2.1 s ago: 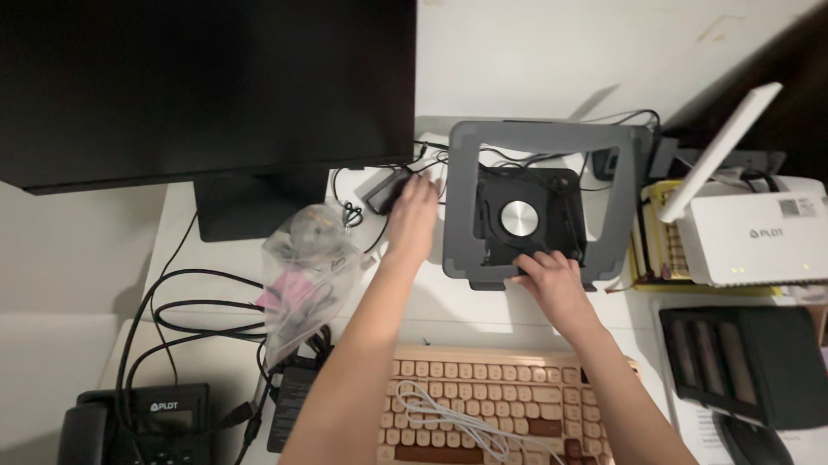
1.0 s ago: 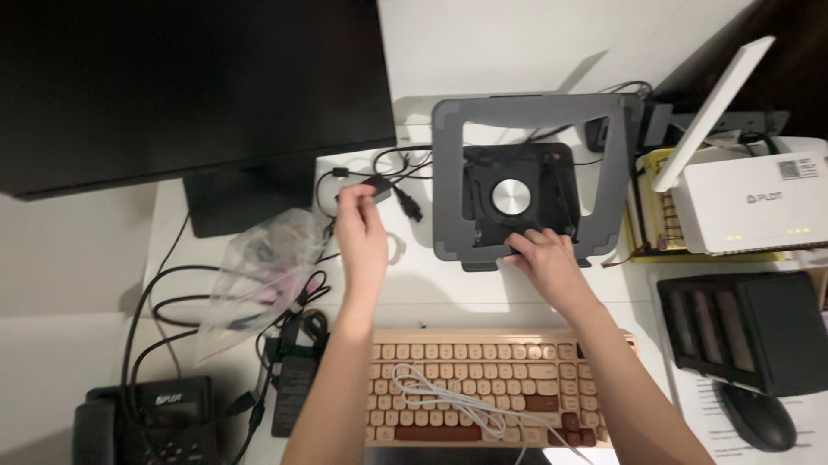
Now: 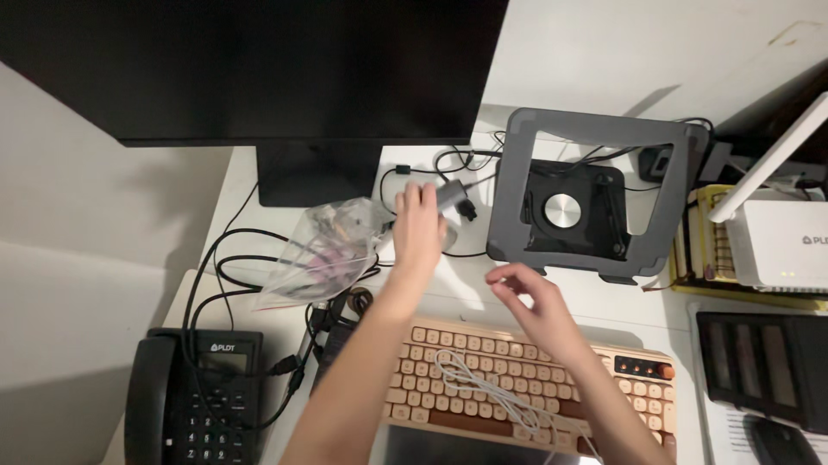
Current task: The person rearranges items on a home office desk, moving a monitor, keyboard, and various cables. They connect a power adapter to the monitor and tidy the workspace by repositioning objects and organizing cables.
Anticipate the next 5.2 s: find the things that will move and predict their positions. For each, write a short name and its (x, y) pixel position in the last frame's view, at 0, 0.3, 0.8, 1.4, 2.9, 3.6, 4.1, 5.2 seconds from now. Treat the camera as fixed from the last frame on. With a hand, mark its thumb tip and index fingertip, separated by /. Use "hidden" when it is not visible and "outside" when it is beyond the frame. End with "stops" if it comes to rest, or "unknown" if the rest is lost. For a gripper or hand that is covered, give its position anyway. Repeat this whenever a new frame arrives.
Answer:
black AOC monitor: (272, 71) (272, 71) (272, 71) (272, 71) (272, 71) (272, 71) (272, 71) (288, 48)
small black power adapter: (446, 196) (473, 270) (491, 295) stops
thin black bundled adapter cable: (387, 213) (387, 213) (393, 209) (385, 241) (480, 336) (422, 246) (475, 249) (505, 211)
small grey velcro cable strap: (414, 239) (414, 239) (401, 221) (379, 189) (584, 278) stops
left hand: (443, 222)/(432, 193) (479, 284)/(451, 255) (420, 237)/(419, 219) (390, 200)/(394, 188) (466, 439)/(489, 447) (405, 247)/(375, 237) (455, 305)/(434, 288) (472, 150)/(478, 147)
right hand: (494, 289)/(491, 278) (511, 295)/(505, 285) (499, 297)/(493, 286) (589, 295)/(583, 286) (475, 247)/(466, 229) (468, 314)/(456, 272) (502, 231)/(498, 185) (674, 216)/(645, 209)

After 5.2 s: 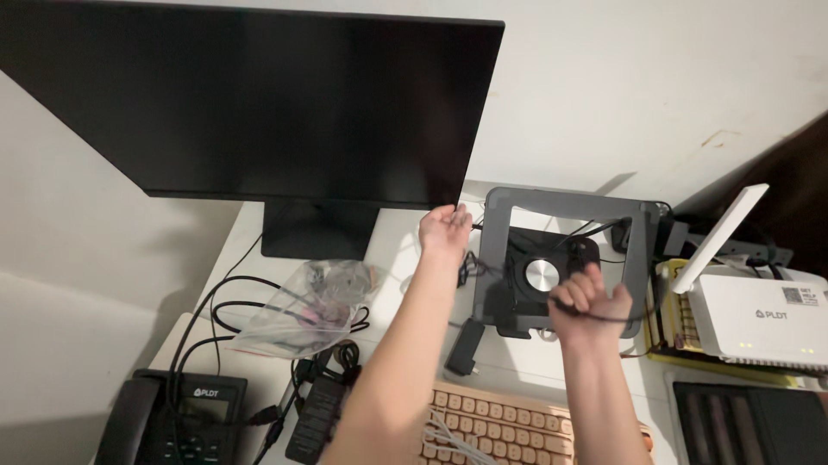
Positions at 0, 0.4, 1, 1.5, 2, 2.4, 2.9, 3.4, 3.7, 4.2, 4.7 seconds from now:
black AOC monitor: (285, 110) (274, 94) (297, 127) (292, 177) (286, 209) (279, 227) (271, 272) (263, 314) (235, 301) (192, 266) (194, 275)
thin black bundled adapter cable: (471, 267) (470, 300) (473, 341) (439, 373) (414, 398) (406, 411) (389, 421) (381, 397) (401, 402) (374, 368) (375, 353)
left hand: (446, 208)/(452, 205) (411, 195)/(441, 194) (396, 231)/(422, 229) (361, 289)/(391, 292) (341, 324)/(368, 329) (332, 348)/(361, 350) (326, 372)/(349, 378) outside (404, 443)/(408, 414) (302, 426)/(329, 350) (341, 381)/(337, 318)
right hand: (622, 280)/(594, 272) (652, 300)/(597, 287) (619, 290)/(583, 306) (536, 304)/(507, 315) (466, 322)/(444, 325) (402, 350)/(384, 341) (365, 398)/(354, 370) (389, 365)/(373, 353) (395, 350)/(377, 317) (357, 323)/(333, 295) (325, 294)/(314, 297)

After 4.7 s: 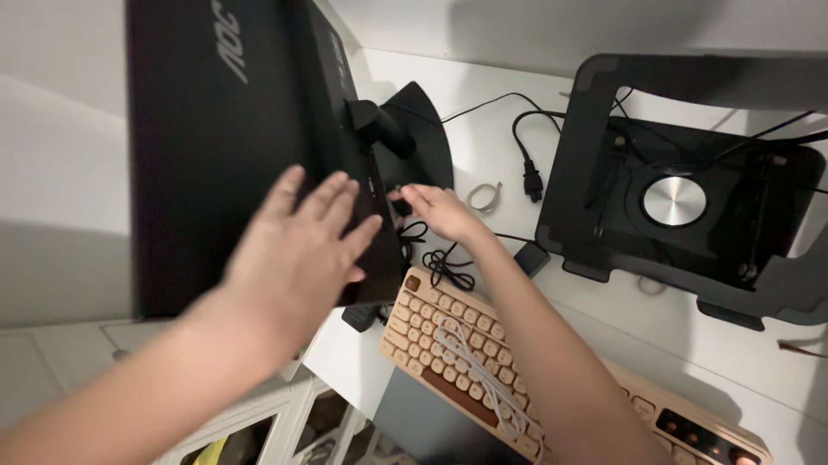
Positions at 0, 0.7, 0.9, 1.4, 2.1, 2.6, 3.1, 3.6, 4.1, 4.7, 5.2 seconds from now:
black AOC monitor: (252, 149) (230, 165) (238, 162) (254, 269) (316, 195) (316, 199) (305, 215) (308, 215) (311, 209) (335, 189) (318, 150)
thin black bundled adapter cable: (446, 267) (453, 276) (458, 274) (460, 273) (448, 273) (440, 274) (446, 280) (415, 273) (406, 274) (421, 270) (424, 261)
left hand: (359, 280)/(375, 216) (310, 271)/(337, 230) (311, 282)/(345, 239) (386, 229)/(418, 175) (351, 251)/(364, 224) (344, 242)/(349, 213) (326, 263)/(337, 216) (353, 185)/(331, 141) (347, 155)/(309, 123) (401, 149)/(387, 118) (321, 132)/(291, 128)
right hand: (402, 195)/(396, 196) (393, 201)/(386, 191) (396, 207)/(382, 197) (396, 204)/(384, 197) (387, 209)/(374, 209) (394, 216)/(380, 215) (397, 200)/(393, 193) (379, 194)/(380, 182) (368, 192)/(360, 177) (385, 190)/(389, 180) (416, 179)/(403, 157)

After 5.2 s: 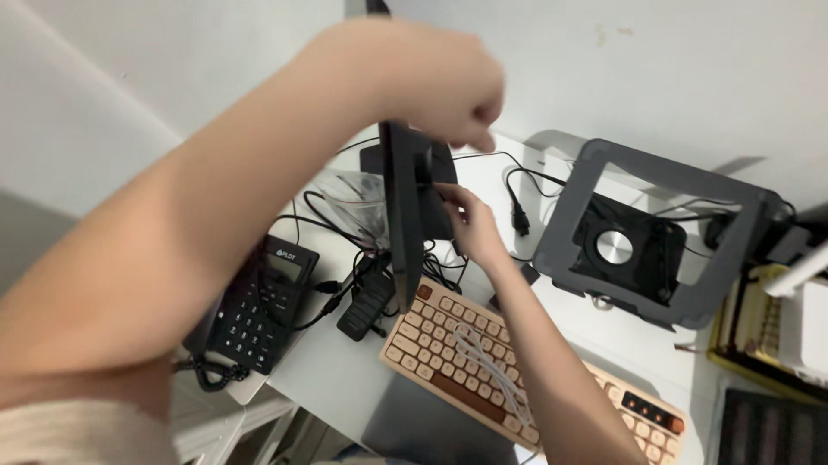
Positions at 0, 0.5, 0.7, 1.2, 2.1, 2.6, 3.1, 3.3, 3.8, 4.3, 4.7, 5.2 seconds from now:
black AOC monitor: (396, 161) (376, 102) (376, 105) (394, 100) outside outside outside (424, 8) stops
thin black bundled adapter cable: (440, 271) (444, 267) (461, 264) hidden hidden (581, 155) (580, 154) (599, 134) (598, 157) (536, 189) (477, 216) (451, 211)
left hand: (477, 149)/(443, 140) (331, 248)/(359, 173) (342, 245)/(361, 171) (491, 222)/(457, 127) (677, 25)/(590, 2) outside outside (558, 122)/(540, 136) (598, 178)/(584, 166) (535, 206)/(543, 210) (486, 223)/(484, 232) (454, 207)/(452, 226)
right hand: (448, 204)/(440, 185) (439, 255)/(446, 239) (451, 275)/(455, 263) (510, 251)/(508, 237) (593, 81)/(591, 73) (635, 117)/(637, 105) (622, 132)/(619, 128) (625, 127)/(628, 118) (599, 188)/(601, 176) (552, 189)/(560, 171) (520, 232)/(521, 219) (501, 243)/(500, 230)

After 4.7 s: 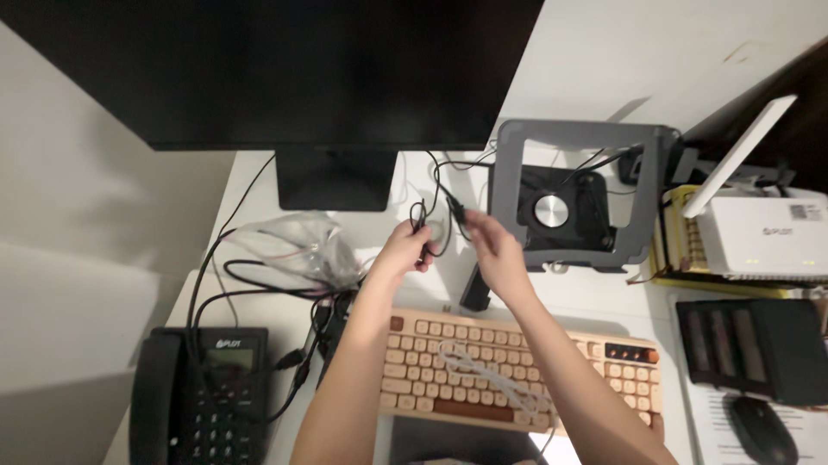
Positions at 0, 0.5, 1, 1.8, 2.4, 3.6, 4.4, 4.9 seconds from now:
thin black bundled adapter cable: (420, 222) (396, 233) (413, 235) (400, 242) (414, 216) stops
peach keyboard with white cable: (511, 375) (511, 375) (511, 375) (511, 375) (526, 373) (520, 405) (521, 392) (521, 392)
left hand: (432, 225)/(432, 234) (399, 228)/(404, 246) (425, 249)/(422, 256) (410, 249)/(412, 253) (435, 288)/(431, 283) (435, 353)/(435, 354) (345, 261)/(347, 240) (324, 273)/(338, 256)
right hand: (471, 228)/(466, 214) (458, 244)/(451, 232) (458, 179)/(460, 159) (470, 164)/(467, 154) (487, 291)/(482, 285) (497, 333)/(486, 328) (428, 271)/(432, 267) (305, 236)/(304, 228)

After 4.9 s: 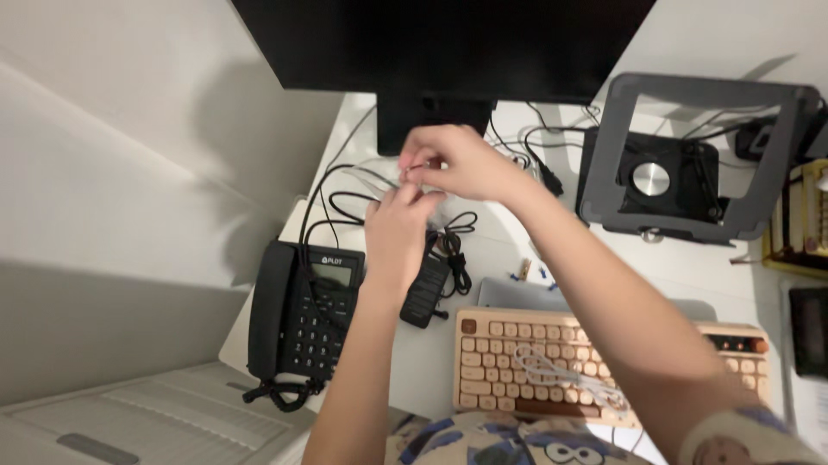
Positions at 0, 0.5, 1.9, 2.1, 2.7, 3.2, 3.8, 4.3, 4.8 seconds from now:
clear zip bag of cable ties: (411, 187) (436, 184) (412, 192) (401, 196) (375, 155) (365, 129) (378, 151) (403, 152) (403, 152)
grey velcro cable strap: (537, 170) (537, 170) (537, 170) (537, 170) (537, 170) (538, 173) (526, 225) (565, 226) (596, 207)
left hand: (425, 213)/(440, 198) (404, 193)/(416, 183) (384, 203)/(381, 194) (376, 205)/(370, 195) (347, 157)/(341, 162) (331, 118)/(333, 127) (390, 189)/(371, 154) (533, 265)/(536, 245) (546, 239)/(557, 229)
right hand: (412, 173)/(411, 166) (489, 164)/(460, 161) (409, 199)/(400, 181) (410, 198)/(406, 183) (474, 261)/(473, 257) (532, 194)/(523, 181) (523, 244)/(517, 247) (540, 257)/(535, 257) (605, 204)/(596, 211)

